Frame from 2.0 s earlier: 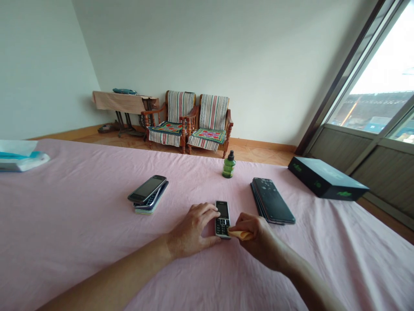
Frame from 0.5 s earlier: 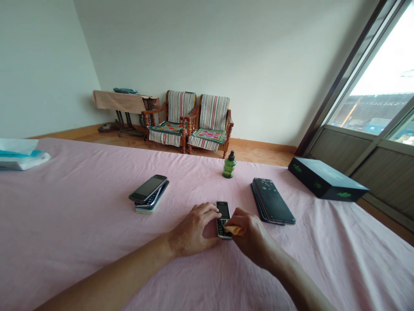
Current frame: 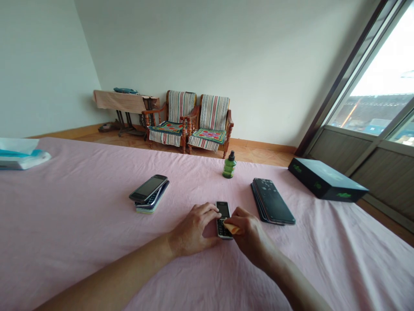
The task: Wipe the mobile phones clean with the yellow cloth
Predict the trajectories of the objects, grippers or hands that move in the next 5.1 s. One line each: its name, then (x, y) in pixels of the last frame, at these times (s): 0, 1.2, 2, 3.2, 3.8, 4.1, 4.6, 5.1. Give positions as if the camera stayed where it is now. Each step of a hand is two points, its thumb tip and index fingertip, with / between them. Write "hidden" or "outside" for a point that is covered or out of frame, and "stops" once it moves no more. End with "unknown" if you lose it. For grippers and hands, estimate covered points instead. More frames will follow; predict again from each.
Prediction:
yellow cloth: (232, 228) (230, 227) (229, 225) (228, 222) (232, 222) (232, 223) (232, 224) (230, 238)
left hand: (222, 242)/(226, 221) (221, 242)/(227, 220) (220, 242)/(226, 219) (222, 242)/(224, 211) (223, 243)/(224, 211) (223, 243)/(226, 213) stops
right hand: (235, 228)/(230, 238) (234, 227)/(224, 233) (233, 226)/(221, 229) (235, 227)/(222, 227) (235, 227)/(224, 228) (235, 227)/(223, 230) (235, 226)/(223, 227) (233, 233)/(225, 241)

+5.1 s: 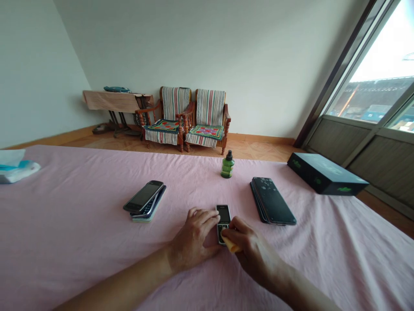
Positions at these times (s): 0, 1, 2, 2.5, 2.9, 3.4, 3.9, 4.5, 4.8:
yellow cloth: (230, 244) (241, 241) (236, 234) (239, 243) (231, 222) (230, 226) (224, 217) (235, 261) (240, 237)
left hand: (221, 247)/(226, 221) (219, 246)/(224, 217) (218, 247)/(223, 218) (222, 247)/(226, 220) (219, 246)/(225, 218) (219, 244)/(225, 219) (218, 243)/(222, 216) (216, 243)/(224, 216) (213, 243)/(223, 219)
right hand: (233, 239)/(225, 248) (246, 241)/(229, 236) (242, 237)/(225, 233) (243, 243)/(229, 244) (235, 223)/(227, 226) (233, 225)/(227, 231) (223, 215)/(218, 220) (231, 255)/(223, 257) (236, 241)/(225, 240)

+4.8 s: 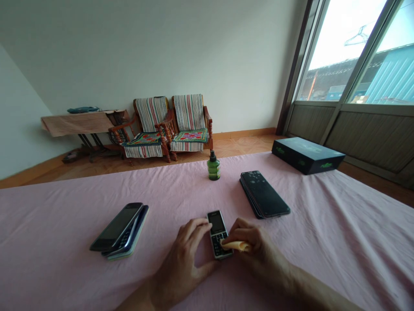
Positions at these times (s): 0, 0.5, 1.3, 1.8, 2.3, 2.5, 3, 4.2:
yellow cloth: (237, 246) (234, 246) (231, 214) (213, 262) (214, 251) (213, 264) (217, 247) (222, 232)
left hand: (210, 261)/(216, 229) (209, 255)/(216, 233) (203, 254)/(214, 243) (203, 249)/(208, 246) (207, 249)/(209, 249) (209, 249)/(208, 253) (207, 247)/(211, 241) (208, 249)/(217, 245)
right hand: (233, 252)/(220, 255) (227, 246)/(221, 253) (234, 217)/(221, 218) (213, 255)/(200, 250) (218, 246)/(205, 241) (214, 259)/(200, 250) (220, 245)/(207, 243) (224, 226)/(212, 223)

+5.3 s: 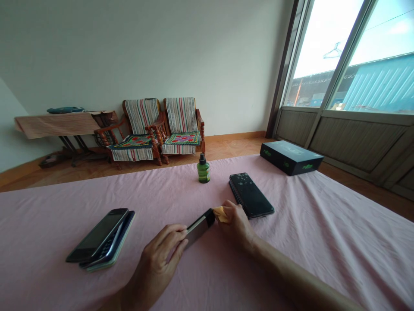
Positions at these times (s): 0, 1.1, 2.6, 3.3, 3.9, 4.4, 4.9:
yellow cloth: (221, 214) (209, 231) (186, 260) (215, 226) (223, 220) stops
left hand: (183, 240)/(190, 238) (182, 240)/(192, 238) (183, 241)/(185, 218) (185, 242)/(189, 227) (184, 241)/(192, 235) (182, 244)/(191, 226) (181, 242)/(195, 222)
right hand: (222, 217)/(222, 225) (210, 228)/(199, 223) (187, 256)/(175, 245) (217, 224)/(204, 217) (227, 226)/(224, 232) (224, 224)/(222, 229) (223, 222)/(219, 227)

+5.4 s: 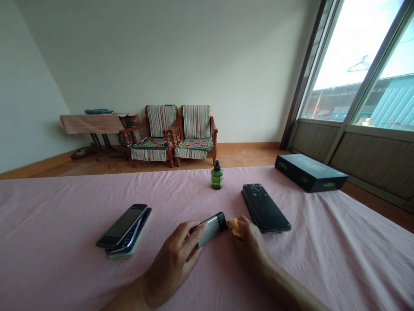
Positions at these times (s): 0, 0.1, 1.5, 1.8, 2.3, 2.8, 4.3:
yellow cloth: (234, 227) (234, 227) (215, 245) (227, 232) stops
left hand: (196, 244)/(211, 226) (197, 244)/(211, 230) (202, 245)/(211, 240) (199, 244)/(206, 244) stops
right hand: (237, 233)/(233, 237) (238, 234)/(234, 238) (218, 241)/(207, 232) (230, 228)/(219, 223) (229, 229)/(220, 230) (227, 229)/(217, 225) (231, 233)/(219, 227)

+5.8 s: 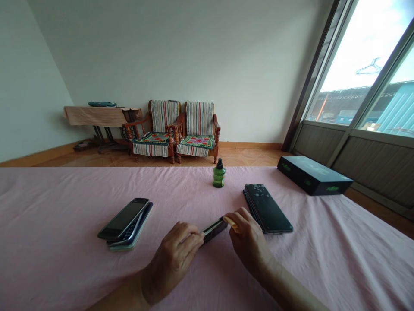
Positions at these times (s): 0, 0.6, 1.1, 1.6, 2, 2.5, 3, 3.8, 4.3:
black and silver keypad phone: (213, 231) (212, 231) (216, 231) (219, 227) (213, 225) (219, 240) (221, 256) (207, 232) (209, 231)
yellow cloth: (232, 224) (230, 227) (227, 237) (227, 235) (230, 236) (234, 233) (229, 241) (228, 237) (225, 236)
left hand: (200, 239)/(206, 243) (199, 239)/(203, 247) (199, 249)/(213, 251) (204, 252)/(215, 251) (202, 245)/(216, 241) (208, 252)/(224, 235) (210, 252)/(222, 247) (203, 235)/(210, 234) (202, 233)/(210, 231)
right hand: (234, 229)/(222, 227) (231, 229)/(218, 221) (228, 237)/(214, 234) (224, 233)/(213, 234) (223, 228)/(219, 235) (230, 225)/(223, 222) (223, 232)/(217, 229) (229, 237)/(215, 229) (225, 236)/(218, 243)

